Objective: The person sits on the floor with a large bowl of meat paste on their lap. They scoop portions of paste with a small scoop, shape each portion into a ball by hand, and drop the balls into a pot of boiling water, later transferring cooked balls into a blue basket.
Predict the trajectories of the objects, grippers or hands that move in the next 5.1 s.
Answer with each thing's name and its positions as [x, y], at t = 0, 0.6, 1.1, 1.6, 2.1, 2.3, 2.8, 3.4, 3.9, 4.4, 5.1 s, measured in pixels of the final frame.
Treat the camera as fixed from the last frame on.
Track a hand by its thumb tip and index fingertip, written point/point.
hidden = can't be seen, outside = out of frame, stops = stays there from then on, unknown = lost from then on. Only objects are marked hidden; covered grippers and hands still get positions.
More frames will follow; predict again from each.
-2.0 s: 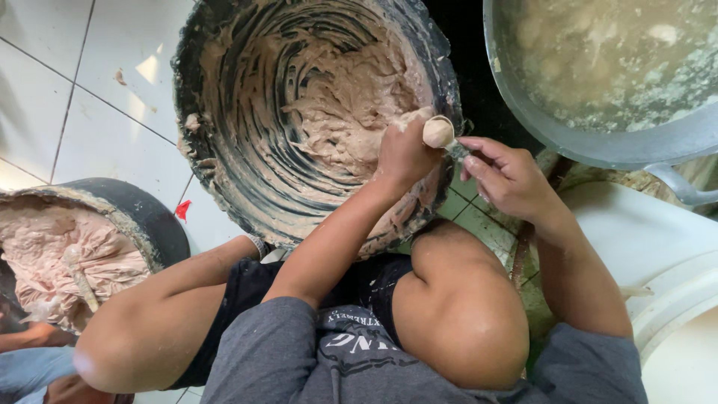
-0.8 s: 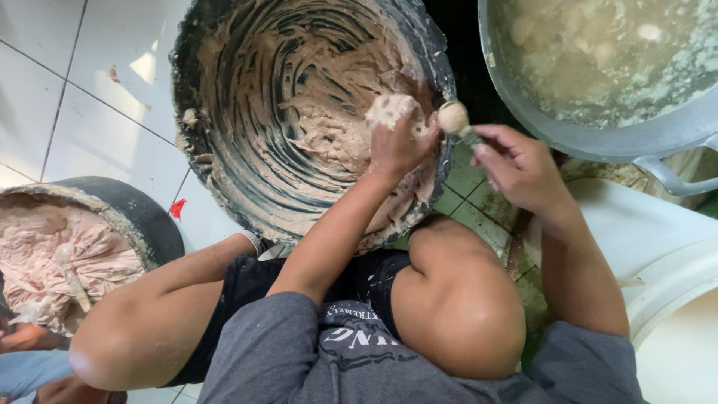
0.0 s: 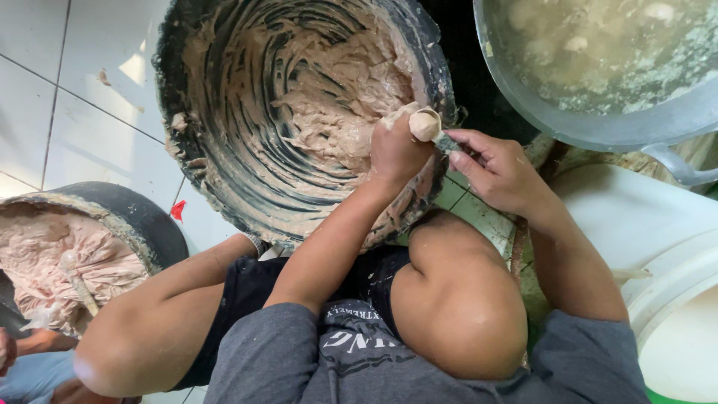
small metal scoop: [435, 134] [589, 31] [434, 112] [537, 4] [599, 2] [517, 63] [465, 110] [449, 112] [510, 19] [536, 12] [551, 19]
pink meat paste: [350, 107] [350, 94] [344, 97] [370, 83] [359, 97] [350, 94] [344, 100] [343, 97] [353, 93] stops
left hand: [433, 127]/[420, 114] [388, 99]/[377, 101] [435, 108]/[423, 103] [396, 101]/[375, 118] [423, 93]/[403, 94] [435, 98]/[417, 104] [414, 110]/[395, 102] [438, 106]/[418, 105] [363, 79]/[333, 80] [426, 83]/[411, 93] [425, 98]/[403, 97]
right hand: [454, 154]/[445, 131] [595, 65]/[604, 43] [457, 133]/[452, 111] [541, 35]/[535, 18] [596, 37]/[610, 17] [524, 90]/[527, 79] [485, 133]/[478, 115] [474, 135]/[467, 107] [513, 57]/[510, 30] [537, 51]/[538, 39] [554, 57]/[558, 27]

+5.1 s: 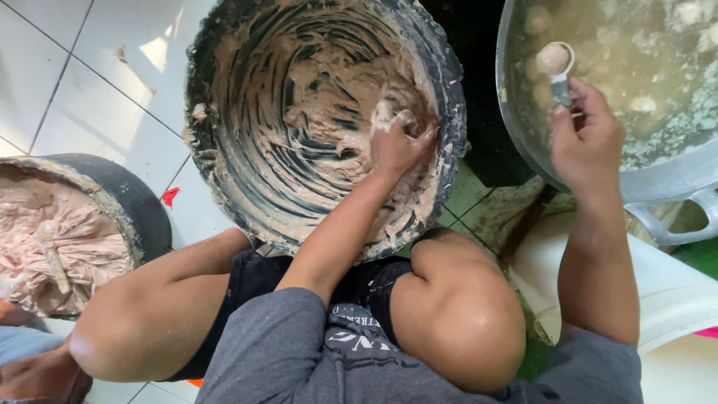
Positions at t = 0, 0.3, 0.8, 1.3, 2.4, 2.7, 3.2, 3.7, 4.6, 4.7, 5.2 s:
small metal scoop: [559, 76] [521, 109] [487, 117] [628, 58] [570, 100] [459, 144] [572, 109] [603, 101] [559, 127] [571, 124] [454, 152]
pink meat paste: [365, 114] [371, 121] [365, 114] [369, 112] [369, 121] [369, 124] [371, 121] [370, 123] stops
left hand: [433, 126]/[413, 122] [445, 126]/[430, 130] [396, 107]/[384, 80] [421, 111]/[405, 117] [433, 128]/[421, 131] [453, 141]/[442, 132] [401, 79]/[378, 57] [434, 126]/[424, 130] [426, 130]/[411, 128] [430, 129]/[418, 130] [450, 147]/[441, 132]
right hand: [557, 111]/[564, 85] [531, 138]/[528, 118] [501, 143]/[499, 119] [608, 107]/[620, 84] [559, 134]/[563, 114] [476, 170]/[474, 145] [564, 136]/[574, 110] [594, 140]/[599, 122] [559, 153]/[568, 130] [575, 146]/[587, 123] [468, 173]/[462, 150]

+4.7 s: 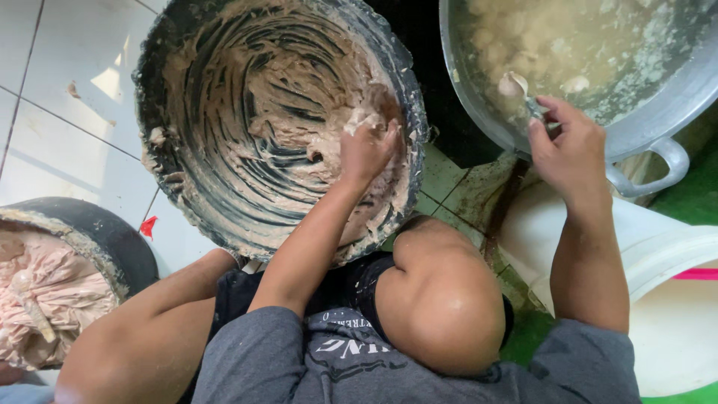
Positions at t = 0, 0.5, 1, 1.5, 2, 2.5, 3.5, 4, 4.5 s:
small metal scoop: [527, 98] [419, 141] [550, 43] [529, 52] [425, 121] [477, 79] [424, 113] [406, 130] [515, 26]
left hand: [395, 122]/[384, 124] [417, 137]/[405, 123] [353, 122]/[329, 119] [405, 114]/[391, 118] [406, 120]/[393, 112] [402, 119]/[389, 120] [370, 112]/[373, 122] [402, 135]/[389, 123] [389, 115]/[376, 116]
right hand: [534, 118]/[542, 94] [436, 160]/[428, 138] [545, 72]/[561, 38] [523, 94]/[516, 97] [446, 135]/[436, 114] [489, 104]/[481, 86] [443, 140]/[437, 113] [427, 148]/[418, 128] [514, 60]/[515, 40]

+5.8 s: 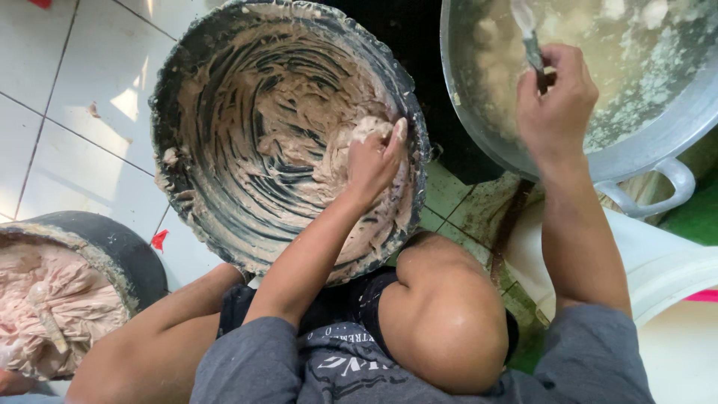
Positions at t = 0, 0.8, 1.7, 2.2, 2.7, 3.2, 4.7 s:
small metal scoop: [528, 34] [478, 79] [444, 115] [512, 49] [435, 130] [500, 90] [518, 95]
pink meat paste: [342, 137] [341, 138] [339, 135] [341, 148] [339, 145] [348, 139] [350, 152]
left hand: [404, 130]/[391, 142] [391, 132]/[372, 133] [368, 120]/[350, 105] [395, 130]/[384, 130] [421, 132]/[409, 128] [403, 134]/[385, 131] [402, 127]/[394, 129]
right hand: [529, 71]/[537, 61] [485, 109]/[485, 81] [464, 138]/[452, 118] [518, 80]/[528, 56] [459, 153]/[454, 131] [503, 124]/[509, 92] [518, 132]/[520, 116]

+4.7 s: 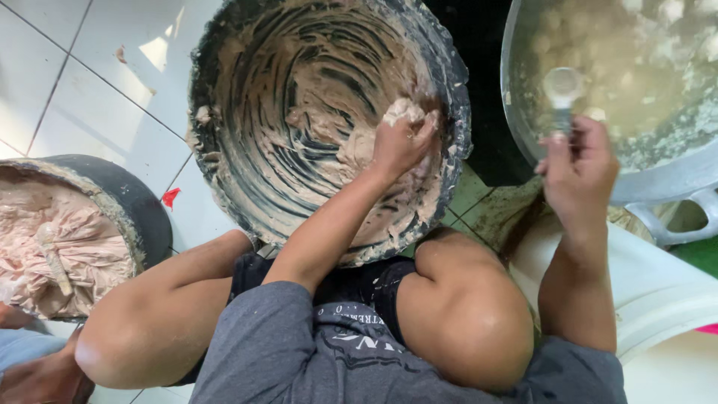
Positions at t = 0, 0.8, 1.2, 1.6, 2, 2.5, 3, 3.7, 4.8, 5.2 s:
small metal scoop: [562, 101] [585, 87] [545, 103] [450, 140] [599, 92] [590, 112] [585, 106] [460, 147] [451, 154] [530, 133]
left hand: [434, 117]/[425, 117] [416, 134]/[402, 114] [442, 121]/[427, 124] [446, 136]/[435, 125] [323, 62]/[295, 62] [369, 53]/[348, 55] [356, 168]/[345, 181] [449, 145]/[438, 132] [443, 151]/[431, 141] [421, 134]/[403, 126]
right hand: [555, 139]/[559, 123] [575, 119]/[593, 90] [542, 137]/[547, 115] [464, 166]/[459, 136] [593, 122]/[615, 93] [583, 142]/[600, 121] [581, 140]/[599, 114] [477, 175]/[476, 148] [466, 181]/[466, 154] [530, 163]/[536, 139]

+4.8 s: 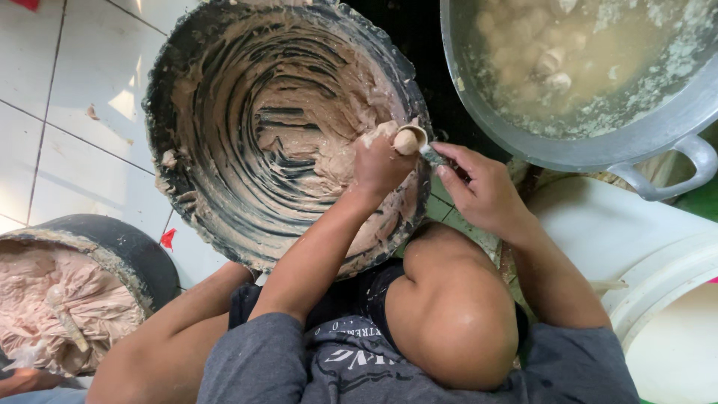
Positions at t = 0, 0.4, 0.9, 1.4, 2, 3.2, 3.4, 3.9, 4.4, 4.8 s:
small metal scoop: [423, 147] [498, 110] [451, 133] [468, 110] [499, 97] [426, 139] [427, 133] [495, 62] [423, 135] [499, 65]
left hand: [418, 144]/[405, 137] [396, 131]/[377, 126] [416, 131]/[401, 140] [385, 117]/[351, 115] [413, 130]/[403, 137] [423, 136]/[408, 128] [405, 125]/[398, 108] [401, 122]/[386, 120] [419, 132]/[407, 126] [397, 129]/[379, 128]
right hand: [443, 171]/[438, 143] [505, 140]/[506, 115] [471, 156]/[466, 134] [479, 135]/[475, 113] [505, 126]/[505, 111] [446, 158]/[438, 135] [448, 150]/[436, 133] [508, 84]/[514, 60] [443, 154]/[437, 133] [503, 96]/[501, 71]

